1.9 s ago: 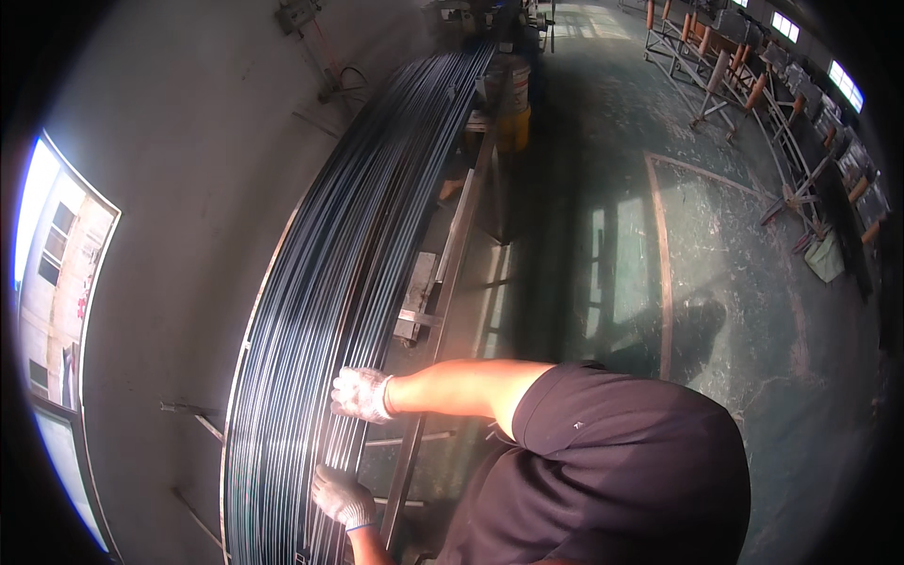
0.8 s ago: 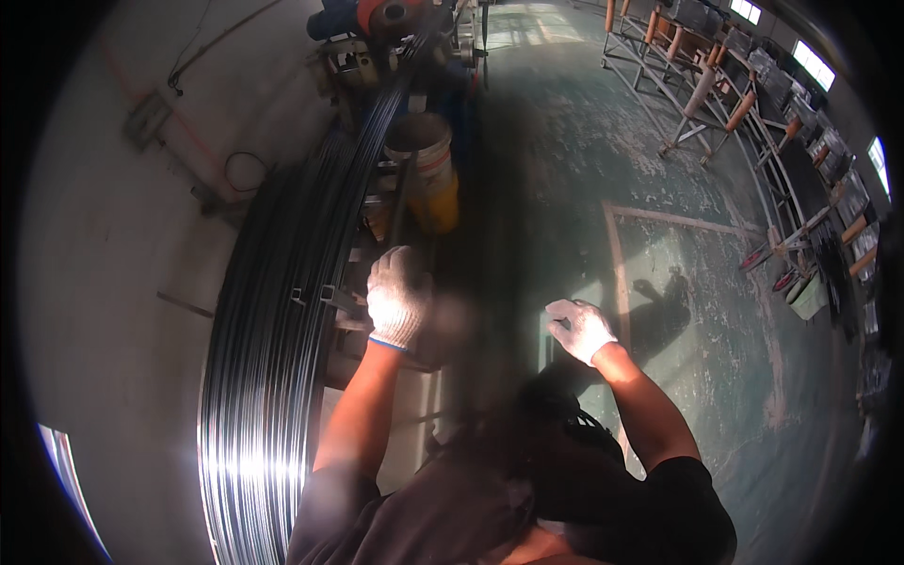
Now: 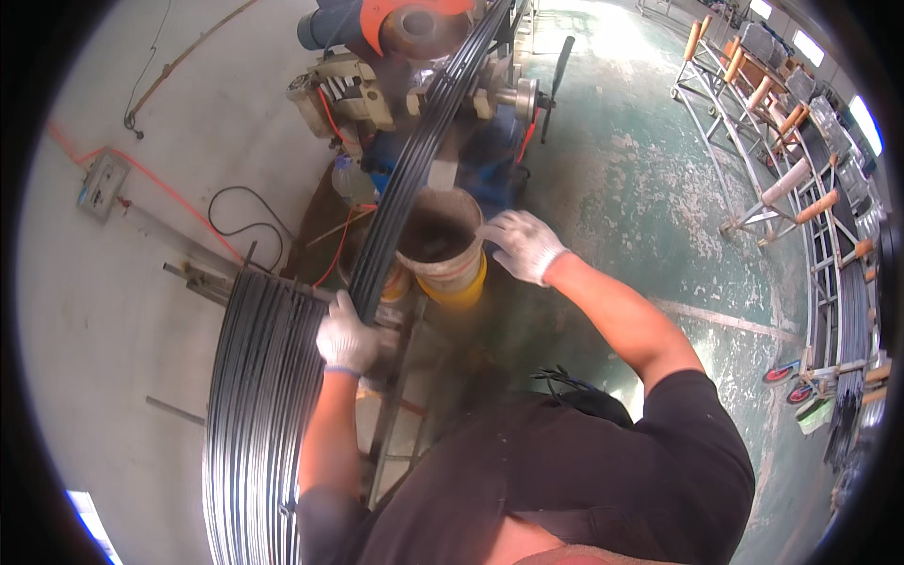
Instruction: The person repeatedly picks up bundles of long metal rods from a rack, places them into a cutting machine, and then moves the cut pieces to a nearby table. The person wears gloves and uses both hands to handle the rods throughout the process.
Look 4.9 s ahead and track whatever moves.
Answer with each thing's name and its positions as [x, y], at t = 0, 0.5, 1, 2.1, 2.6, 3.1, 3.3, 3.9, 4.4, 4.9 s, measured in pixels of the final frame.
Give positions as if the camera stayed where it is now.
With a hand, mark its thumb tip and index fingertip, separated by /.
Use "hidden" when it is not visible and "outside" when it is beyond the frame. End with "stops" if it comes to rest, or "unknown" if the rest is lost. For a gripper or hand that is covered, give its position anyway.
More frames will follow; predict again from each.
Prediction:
long dark metal rod bundle: [379, 261] [393, 232] [396, 229] [400, 218] [395, 218] [370, 305] [359, 326] [374, 276] [372, 275] [378, 282]
left hand: [369, 333]/[338, 297] [364, 346]/[342, 314] [355, 348]/[345, 320] [368, 331]/[348, 328] [367, 327]/[337, 321] [417, 352]/[391, 332] [392, 390]/[364, 376] [348, 391]/[325, 375] [348, 403]/[334, 392] [355, 403]/[333, 394]
right hand: [500, 249]/[484, 231] [428, 142]/[429, 146] [442, 147]/[417, 150] [427, 161]/[419, 157] [425, 159]/[416, 153] [418, 200]/[388, 194] [400, 235]/[378, 230] [403, 212]/[391, 209] [400, 222]/[398, 220] [398, 227]/[398, 226]

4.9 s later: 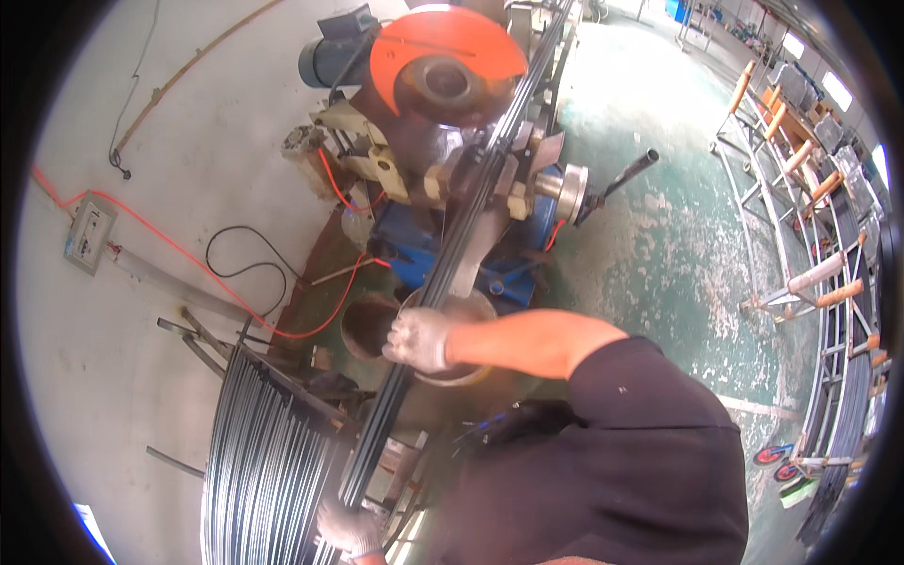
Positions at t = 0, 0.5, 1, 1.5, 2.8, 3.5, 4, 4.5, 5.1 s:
long dark metal rod bundle: [379, 421] [350, 462] [314, 552] outside outside outside outside outside hidden
long dark metal rod bundle: hidden hidden hidden [303, 506] outside outside outside outside [348, 496]
left hand: [355, 509]/[334, 499] [366, 500]/[333, 484] [310, 528]/[320, 538] [317, 526]/[321, 534] [259, 560]/[264, 548] outside unknown
right hand: [402, 351]/[403, 349] [427, 342]/[394, 337] [325, 463]/[279, 441] [323, 474]/[294, 458] [134, 478]/[126, 486] [198, 504]/[177, 497] [179, 498]/[161, 502] [339, 430]/[318, 434] [420, 288]/[410, 290]

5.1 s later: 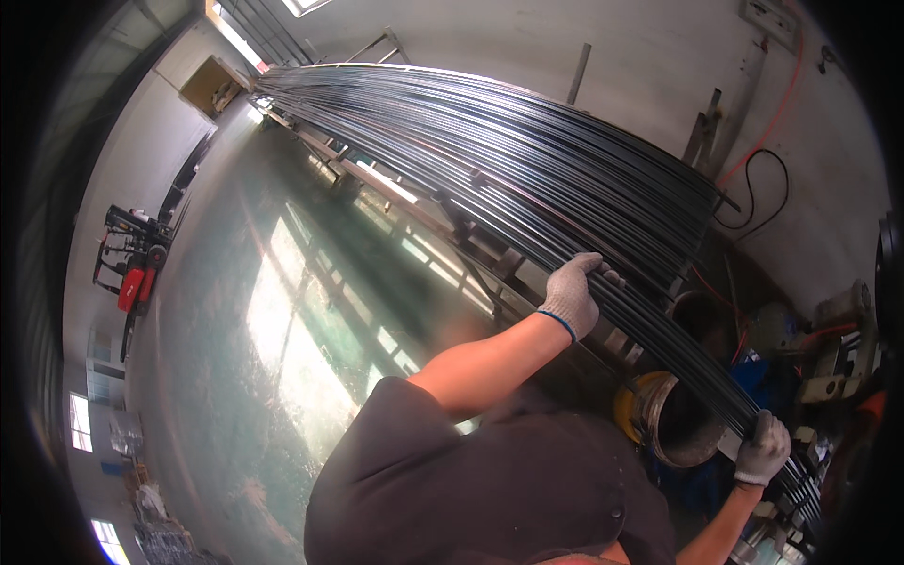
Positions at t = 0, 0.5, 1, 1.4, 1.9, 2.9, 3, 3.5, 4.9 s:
long dark metal rod bundle: [607, 292] [686, 352] [733, 371] [763, 408] [799, 498] hidden hidden hidden hidden
left hand: [596, 254]/[599, 256] [655, 316]/[662, 305] [652, 314]/[673, 289] [720, 365]/[730, 361] [780, 472]/[786, 462] unknown
right hand: [760, 426]/[762, 418] [757, 467]/[780, 455] outside unknown

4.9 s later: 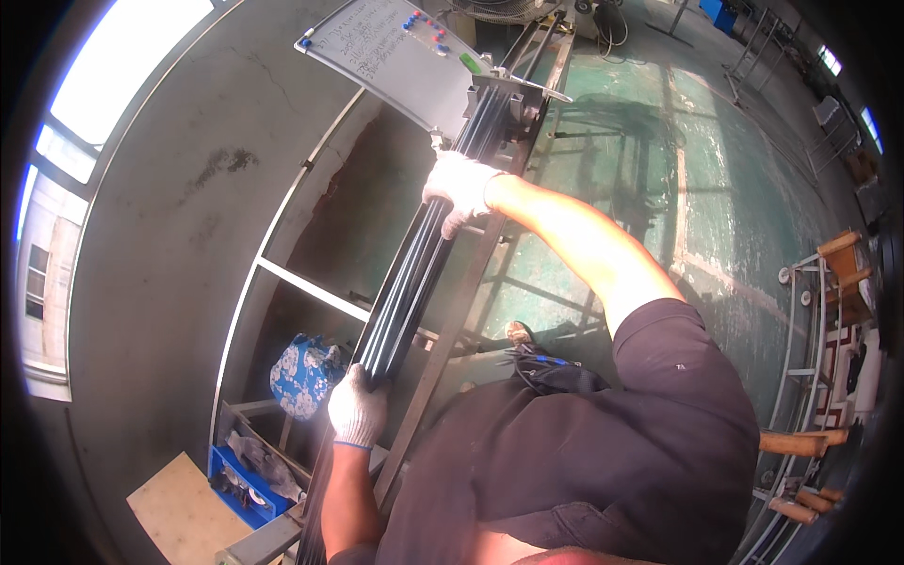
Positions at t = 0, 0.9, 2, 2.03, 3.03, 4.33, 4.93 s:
long dark metal rod bundle: [400, 304] [387, 362] [297, 532] stops
left hand: [385, 382]/[369, 382] [409, 403]/[388, 399] outside outside outside outside outside
right hand: [449, 235]/[431, 199] [458, 204]/[438, 168] outside outside outside outside outside

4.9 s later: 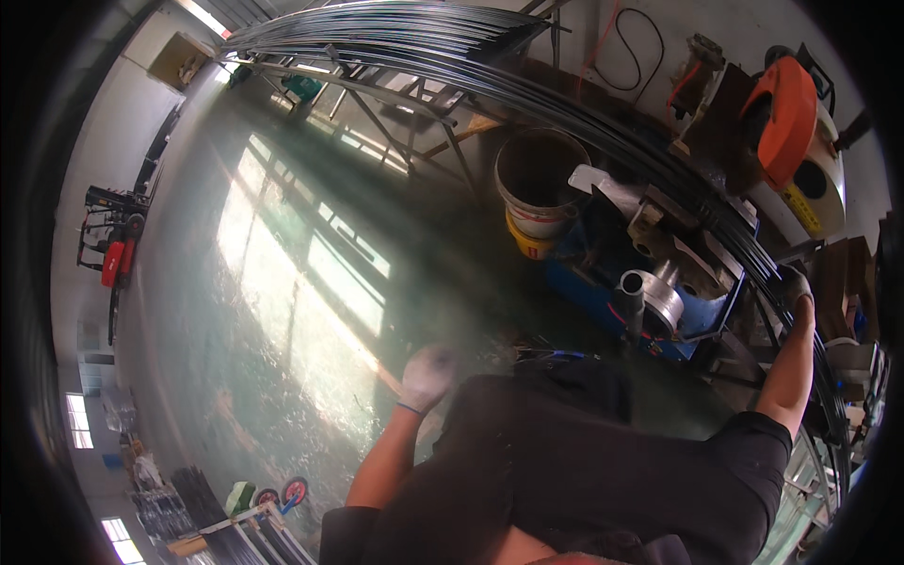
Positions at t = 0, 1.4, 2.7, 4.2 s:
left hand: [454, 362]/[450, 355] [319, 105]/[323, 108] [340, 49]/[344, 44] [332, 62]/[340, 46]
right hand: [769, 275]/[772, 264] [381, 98]/[379, 88] [414, 71]/[424, 57] [412, 82]/[421, 70]

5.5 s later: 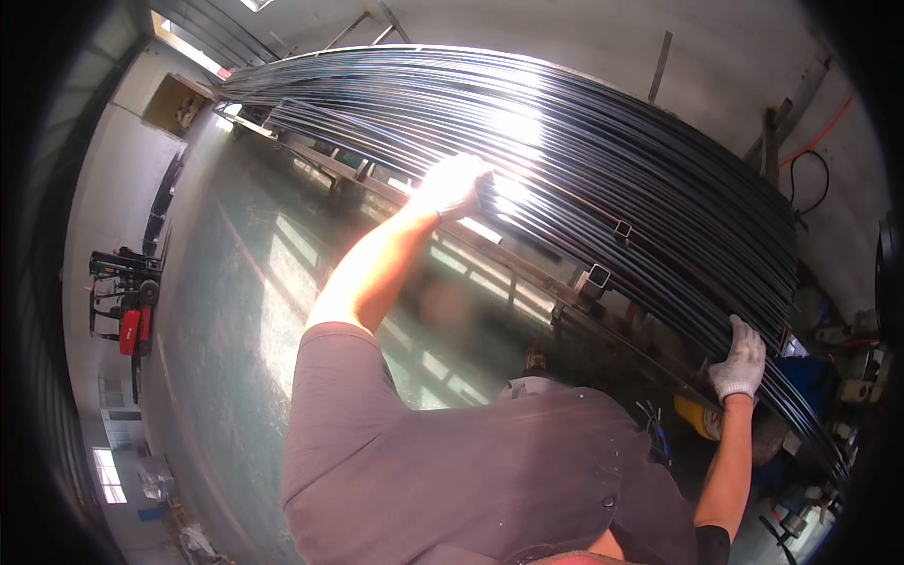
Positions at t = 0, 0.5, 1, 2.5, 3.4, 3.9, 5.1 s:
long dark metal rod bundle: [607, 257] [607, 256] [606, 259] [616, 262] [630, 297] [614, 282] [572, 244]
thin dark metal rod bundle: hidden hidden hidden hidden [674, 248] [635, 222] [557, 60]
left hand: [481, 191]/[485, 181] [485, 173]/[492, 166] [478, 174]/[489, 166] [497, 185]/[506, 167] [520, 195]/[520, 191] [526, 196]/[525, 193] [465, 127]/[496, 132]
right hand: [719, 360]/[735, 315] [717, 359]/[736, 316] [721, 361]/[736, 319] [724, 360]/[741, 319] [701, 273]/[720, 249] [714, 271]/[722, 256] [861, 228]/[870, 211]

